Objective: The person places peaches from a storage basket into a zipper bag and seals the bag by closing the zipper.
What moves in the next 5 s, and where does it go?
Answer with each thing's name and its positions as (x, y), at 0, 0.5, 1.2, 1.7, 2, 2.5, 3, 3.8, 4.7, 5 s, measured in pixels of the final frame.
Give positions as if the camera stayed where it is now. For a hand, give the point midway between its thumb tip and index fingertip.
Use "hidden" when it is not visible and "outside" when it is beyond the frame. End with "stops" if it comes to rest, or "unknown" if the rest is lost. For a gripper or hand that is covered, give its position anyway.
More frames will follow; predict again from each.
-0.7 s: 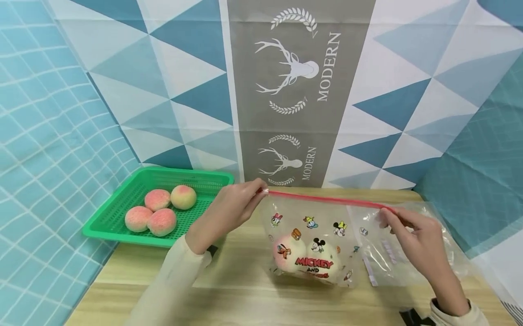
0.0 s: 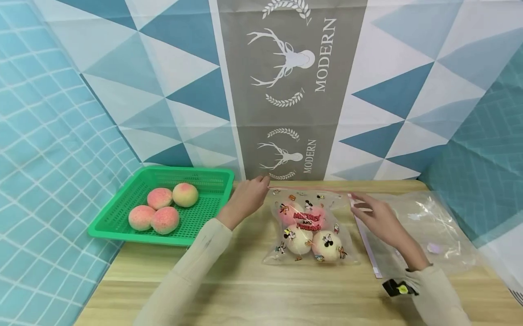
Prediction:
clear zipper bag with lilac strip: (411, 233) (411, 233) (416, 235) (419, 225) (388, 254) (362, 252) (345, 260) (330, 254) (338, 255) (342, 255)
left hand: (262, 187) (265, 196) (273, 215) (286, 228) (320, 247) (331, 264) (312, 281) (289, 275) (196, 195) (168, 197)
right hand: (351, 200) (380, 229) (388, 235) (424, 222) (393, 257) (336, 279) (366, 265) (345, 254) (333, 249) (333, 248)

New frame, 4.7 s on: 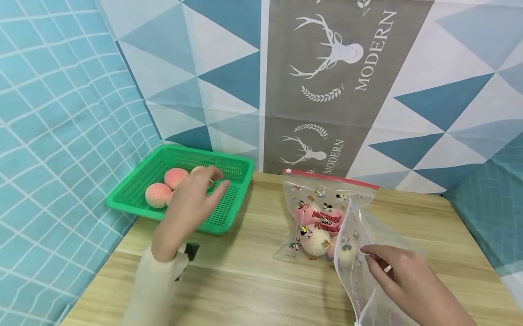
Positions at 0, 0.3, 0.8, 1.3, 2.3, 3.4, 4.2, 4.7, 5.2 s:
clear zipper bag with lilac strip: (372, 267) (376, 268) (382, 271) (383, 272) (379, 272) (360, 265) (361, 258) (356, 251) (374, 254)
pink peach: (183, 203) (183, 203) (188, 202) (197, 201) (218, 178) (321, 255) (315, 255) (355, 277) (381, 295)
left hand: (221, 183) (188, 180) (179, 194) (194, 194) (215, 176) (310, 248) (316, 256) (310, 254) (325, 265)
right hand: (359, 258) (360, 257) (365, 258) (366, 258) (362, 260) (331, 272) (346, 258) (368, 254) (420, 248)

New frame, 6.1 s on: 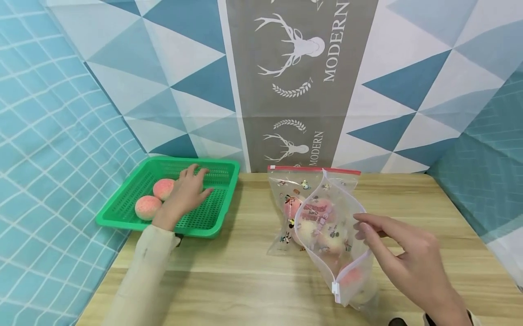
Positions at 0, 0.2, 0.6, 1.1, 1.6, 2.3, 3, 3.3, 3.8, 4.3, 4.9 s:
clear zipper bag with lilac strip: (337, 242) (336, 243) (338, 245) (341, 246) (343, 247) (344, 248) (341, 249) (340, 250) (340, 249) (332, 252) (326, 254)
yellow peach with pink tip: (188, 186) (188, 186) (192, 185) (193, 187) (196, 194) (200, 203) (202, 193) (206, 189) (212, 188) (229, 197) (272, 237)
left hand: (205, 181) (198, 186) (188, 187) (190, 188) (191, 190) (198, 198) (202, 189) (204, 186) (211, 187) (229, 198) (275, 243)
right hand: (356, 227) (355, 229) (355, 230) (357, 231) (358, 232) (358, 233) (352, 235) (351, 234) (350, 236) (334, 239) (316, 243)

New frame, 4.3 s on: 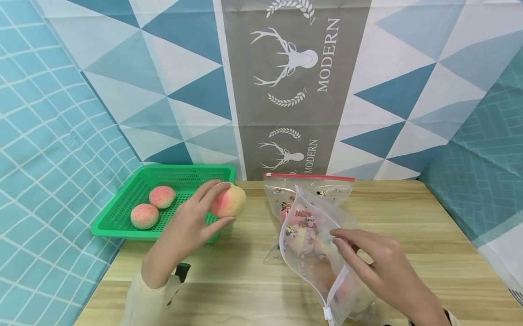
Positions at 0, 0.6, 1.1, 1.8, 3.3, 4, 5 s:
yellow peach with pink tip: (229, 202) (273, 240) (281, 246) (324, 267) (333, 263) stops
pink peach: (145, 216) (145, 216) (145, 216) (145, 216) (145, 216) (139, 213) (164, 214)
left hand: (227, 204) (272, 248) (284, 249) (281, 246) (197, 197) (153, 199) (161, 206)
right hand: (331, 244) (313, 248) (312, 252) (332, 238) (358, 220) (355, 217) (355, 221)

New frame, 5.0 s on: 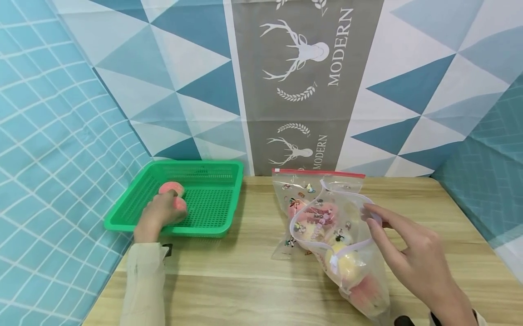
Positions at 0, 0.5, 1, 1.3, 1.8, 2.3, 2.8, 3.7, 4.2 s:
clear zipper bag with lilac strip: (342, 248) (342, 249) (343, 249) (343, 249) (348, 251) (360, 256) (366, 259) (371, 258) (367, 260)
pink peach: (365, 292) (366, 293) (367, 293) (368, 293) (374, 295) (378, 298) (384, 299) (400, 293) (403, 298)
yellow peach with pink tip: (344, 264) (345, 264) (345, 264) (346, 264) (351, 266) (356, 270) (361, 272) (370, 271) (370, 274)
pink peach: (174, 209) (190, 189) (210, 188) (233, 192) (285, 205) (340, 224) (351, 231) (355, 249) (350, 257)
left hand: (171, 202) (190, 188) (211, 188) (232, 192) (278, 206) (333, 229) (346, 231) (311, 232) (273, 223)
right hand: (367, 220) (367, 221) (366, 221) (365, 221) (367, 222) (368, 224) (370, 225) (390, 215) (386, 220)

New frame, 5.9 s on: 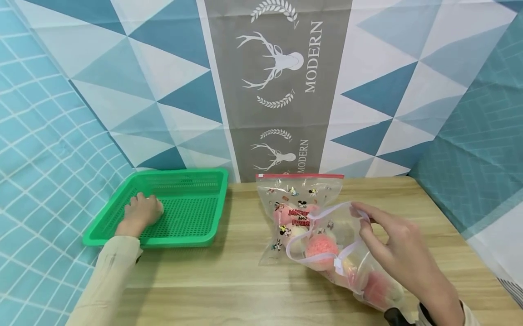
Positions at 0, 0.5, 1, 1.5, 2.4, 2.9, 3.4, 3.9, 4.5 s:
clear zipper bag with lilac strip: (343, 254) (344, 255) (343, 254) (343, 255) (343, 255) (350, 258) (359, 263) (360, 258) (372, 250)
pink peach: (378, 288) (379, 289) (378, 288) (378, 287) (379, 287) (384, 290) (388, 291) (389, 287) (398, 278)
yellow peach with pink tip: (347, 269) (349, 270) (349, 270) (349, 270) (350, 271) (355, 275) (359, 275) (361, 270) (367, 266)
pink peach: (321, 252) (322, 252) (321, 252) (321, 253) (321, 253) (325, 261) (329, 263) (330, 257) (341, 256)
pink peach: (154, 208) (157, 212) (162, 210) (171, 202) (237, 208) (315, 238) (342, 234) (347, 228) (378, 233)
left hand: (147, 200) (150, 207) (161, 207) (170, 201) (230, 213) (310, 246) (337, 242) (336, 230) (344, 236)
right hand: (356, 216) (355, 216) (354, 216) (354, 217) (351, 218) (350, 221) (349, 220) (355, 217) (381, 212)

